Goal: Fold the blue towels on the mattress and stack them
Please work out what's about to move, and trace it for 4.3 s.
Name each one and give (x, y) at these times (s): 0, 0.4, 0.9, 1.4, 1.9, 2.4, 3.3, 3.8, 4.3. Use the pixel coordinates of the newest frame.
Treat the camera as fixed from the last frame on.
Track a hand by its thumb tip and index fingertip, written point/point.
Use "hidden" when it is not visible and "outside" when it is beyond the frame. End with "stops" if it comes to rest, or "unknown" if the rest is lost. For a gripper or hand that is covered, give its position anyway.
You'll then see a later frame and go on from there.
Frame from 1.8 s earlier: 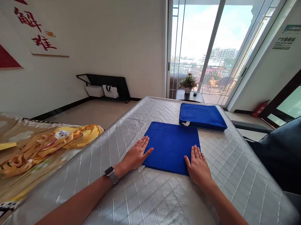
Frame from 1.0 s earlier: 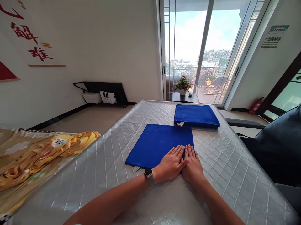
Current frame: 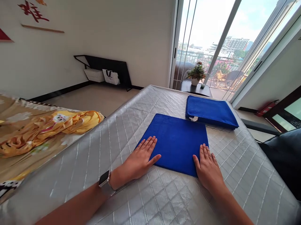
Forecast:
left hand: (159, 157)/(158, 140) (152, 147)/(149, 133) (152, 144)/(146, 133) (201, 155)/(195, 139) (178, 140)/(175, 130) (162, 135)/(157, 125) stops
right hand: (195, 157)/(201, 147) (195, 157)/(201, 146) (198, 152)/(203, 142) (198, 153)/(201, 142) unknown

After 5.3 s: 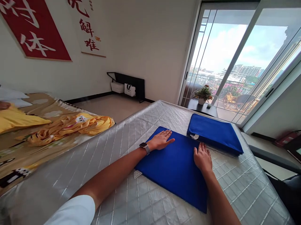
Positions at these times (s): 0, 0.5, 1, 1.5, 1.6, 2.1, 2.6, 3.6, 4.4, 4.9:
left hand: (174, 140)/(173, 133) (165, 134)/(163, 128) stops

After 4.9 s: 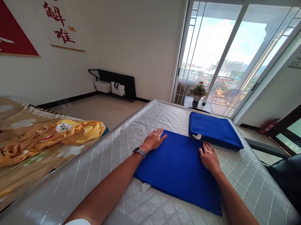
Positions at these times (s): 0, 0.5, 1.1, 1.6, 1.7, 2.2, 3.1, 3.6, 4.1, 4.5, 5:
left hand: (167, 136)/(164, 130) (167, 136)/(164, 130) (167, 136)/(164, 130) (167, 136)/(164, 130) (167, 136)/(164, 130) (170, 135)/(165, 129) (188, 143)/(185, 136) (167, 135)/(163, 129) (202, 155)/(197, 145) (188, 153)/(182, 142) (162, 147)/(157, 138)

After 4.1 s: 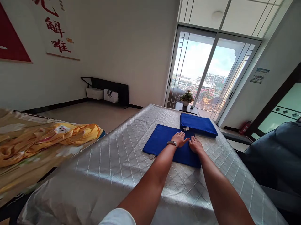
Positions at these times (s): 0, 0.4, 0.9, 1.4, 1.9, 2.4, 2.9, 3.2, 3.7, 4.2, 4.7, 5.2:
left hand: (189, 138)/(185, 134) (179, 138)/(174, 133) (160, 134)/(156, 130) (196, 147)/(194, 142) (163, 141)/(160, 135) (157, 140)/(154, 134) (194, 155)/(195, 147) (184, 153)/(182, 145) (156, 148)/(153, 139) (166, 153)/(169, 141) (196, 154)/(194, 146) (165, 146)/(165, 139)

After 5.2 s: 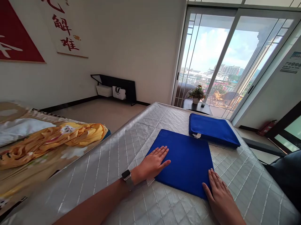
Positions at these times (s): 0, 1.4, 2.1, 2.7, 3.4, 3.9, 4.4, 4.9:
left hand: (170, 163)/(170, 150) outside unknown
right hand: (205, 185)/(208, 172) (203, 166)/(207, 157) (203, 166)/(207, 157) (203, 166)/(207, 157) (204, 166)/(207, 157) (204, 167)/(207, 158) (205, 165)/(207, 156) (203, 149)/(205, 143)

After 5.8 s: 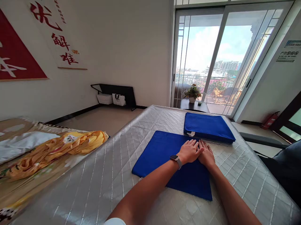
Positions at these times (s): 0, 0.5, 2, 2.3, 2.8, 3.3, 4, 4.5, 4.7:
left hand: (203, 150)/(199, 143) (173, 140)/(171, 135) (188, 147)/(190, 150) (175, 141)/(175, 148) (160, 130)/(155, 139) (184, 153)/(175, 162) (161, 138)/(154, 145) (178, 157)/(170, 163) (162, 147)/(156, 154)
right hand: (198, 148)/(199, 141) (197, 146)/(200, 140) (195, 142)/(193, 146) (196, 146)/(194, 150) (198, 146)/(196, 150) (191, 149)/(194, 158) (192, 152)/(199, 163) (185, 160)/(195, 172) (188, 160)/(198, 173)

